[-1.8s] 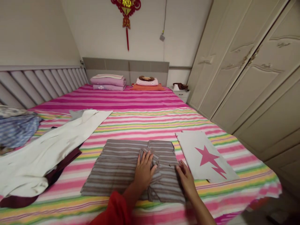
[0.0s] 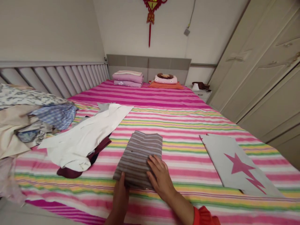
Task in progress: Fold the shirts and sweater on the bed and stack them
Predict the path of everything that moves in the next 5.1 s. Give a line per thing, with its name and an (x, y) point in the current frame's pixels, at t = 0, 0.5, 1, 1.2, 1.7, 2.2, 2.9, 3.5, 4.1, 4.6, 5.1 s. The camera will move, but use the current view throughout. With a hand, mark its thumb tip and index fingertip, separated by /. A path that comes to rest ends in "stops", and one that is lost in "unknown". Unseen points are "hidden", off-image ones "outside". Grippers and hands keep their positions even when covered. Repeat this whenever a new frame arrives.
left hand: (130, 178)/(128, 176) (151, 153)/(153, 144) (138, 139)/(138, 134) (137, 144)/(137, 138) (136, 145)/(136, 139) (152, 142)/(153, 137) (127, 146)/(126, 142) (131, 164)/(131, 154) (125, 163)/(125, 154) (145, 168)/(145, 157) (146, 169)/(145, 158)
right hand: (149, 172)/(146, 161) (141, 186)/(137, 169) (143, 176)/(139, 162) (141, 155)/(140, 145) (156, 140)/(156, 135) (152, 143)/(151, 138) (160, 146)/(162, 142) (146, 171)/(149, 158) (156, 178)/(156, 166) (143, 153)/(139, 148) (139, 144)/(137, 138)

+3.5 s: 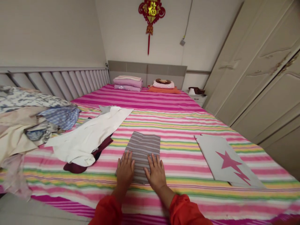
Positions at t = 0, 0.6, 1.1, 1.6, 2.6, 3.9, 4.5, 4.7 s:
left hand: (132, 161)/(131, 152) (126, 160)/(126, 152) (144, 165)/(145, 156) (145, 166)/(145, 156) (144, 166)/(145, 155) (147, 164)/(148, 154) (125, 154)/(123, 150) (124, 155)/(125, 153)
right hand: (145, 168)/(148, 156) (155, 174)/(155, 163) (143, 151)/(139, 147) (139, 143)/(137, 138) (148, 144)/(146, 140) (151, 164)/(150, 155) (154, 154)/(158, 149) (153, 149)/(151, 150)

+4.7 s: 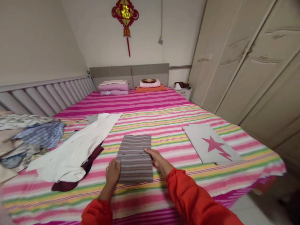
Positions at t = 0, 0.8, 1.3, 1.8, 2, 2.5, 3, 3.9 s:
grey striped shirt: (135, 157) (179, 166) (198, 143) (211, 145) (214, 145) stops
left hand: (118, 161)/(118, 159) (139, 155)/(137, 152) stops
right hand: (144, 149)/(143, 150) (189, 161)/(184, 153) (205, 138)/(200, 132) (220, 141)/(216, 136) (223, 141)/(218, 136) (223, 141)/(218, 136) (194, 141)/(197, 137) (194, 142)/(195, 140)

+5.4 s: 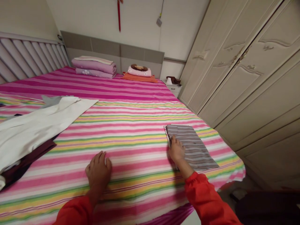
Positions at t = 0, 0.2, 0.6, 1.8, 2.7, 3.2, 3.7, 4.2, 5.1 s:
white T-shirt with ARMS print: (35, 128) (35, 128) (35, 128) (35, 128) (35, 128) (35, 128) outside outside (68, 208)
left hand: (106, 158)/(105, 152) (106, 158)/(104, 152) (106, 157)/(104, 151) (106, 158)/(105, 151) (105, 159)/(106, 151) (62, 173)/(60, 167) outside outside/(127, 224) (44, 220)/(49, 211)
right hand: (173, 146)/(173, 136) (176, 156)/(176, 143) (183, 167)/(177, 155) (166, 131)/(170, 126) (157, 165)/(159, 155) (128, 188)/(131, 171) (127, 188)/(130, 171) (132, 188)/(131, 172) (131, 196)/(133, 177)

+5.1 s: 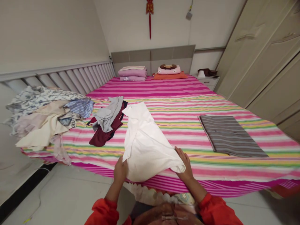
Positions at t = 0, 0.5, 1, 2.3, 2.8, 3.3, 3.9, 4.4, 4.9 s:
white T-shirt with ARMS print: (146, 144) (151, 144) (158, 145) (147, 141) (145, 142) (143, 140) (155, 129) (155, 122) (156, 116)
left hand: (125, 158)/(126, 156) (143, 148)/(146, 147) (175, 164)/(178, 167) (130, 145)/(126, 139) (136, 141)/(141, 138) (140, 128)/(140, 131) (116, 133)/(118, 132) unknown
right hand: (172, 161)/(173, 148) (184, 167)/(185, 157) (185, 162)/(183, 161) (167, 148)/(169, 155) (164, 157)/(165, 143) (156, 163)/(155, 154) (205, 119)/(204, 118) unknown

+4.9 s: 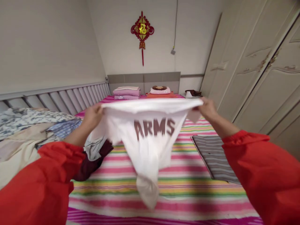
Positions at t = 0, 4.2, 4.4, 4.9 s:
white T-shirt with ARMS print: (150, 137) (149, 151) (149, 151) (147, 157)
left hand: (105, 108)/(104, 111) (116, 169)/(115, 165) (112, 167)/(111, 163) (100, 176)/(100, 175)

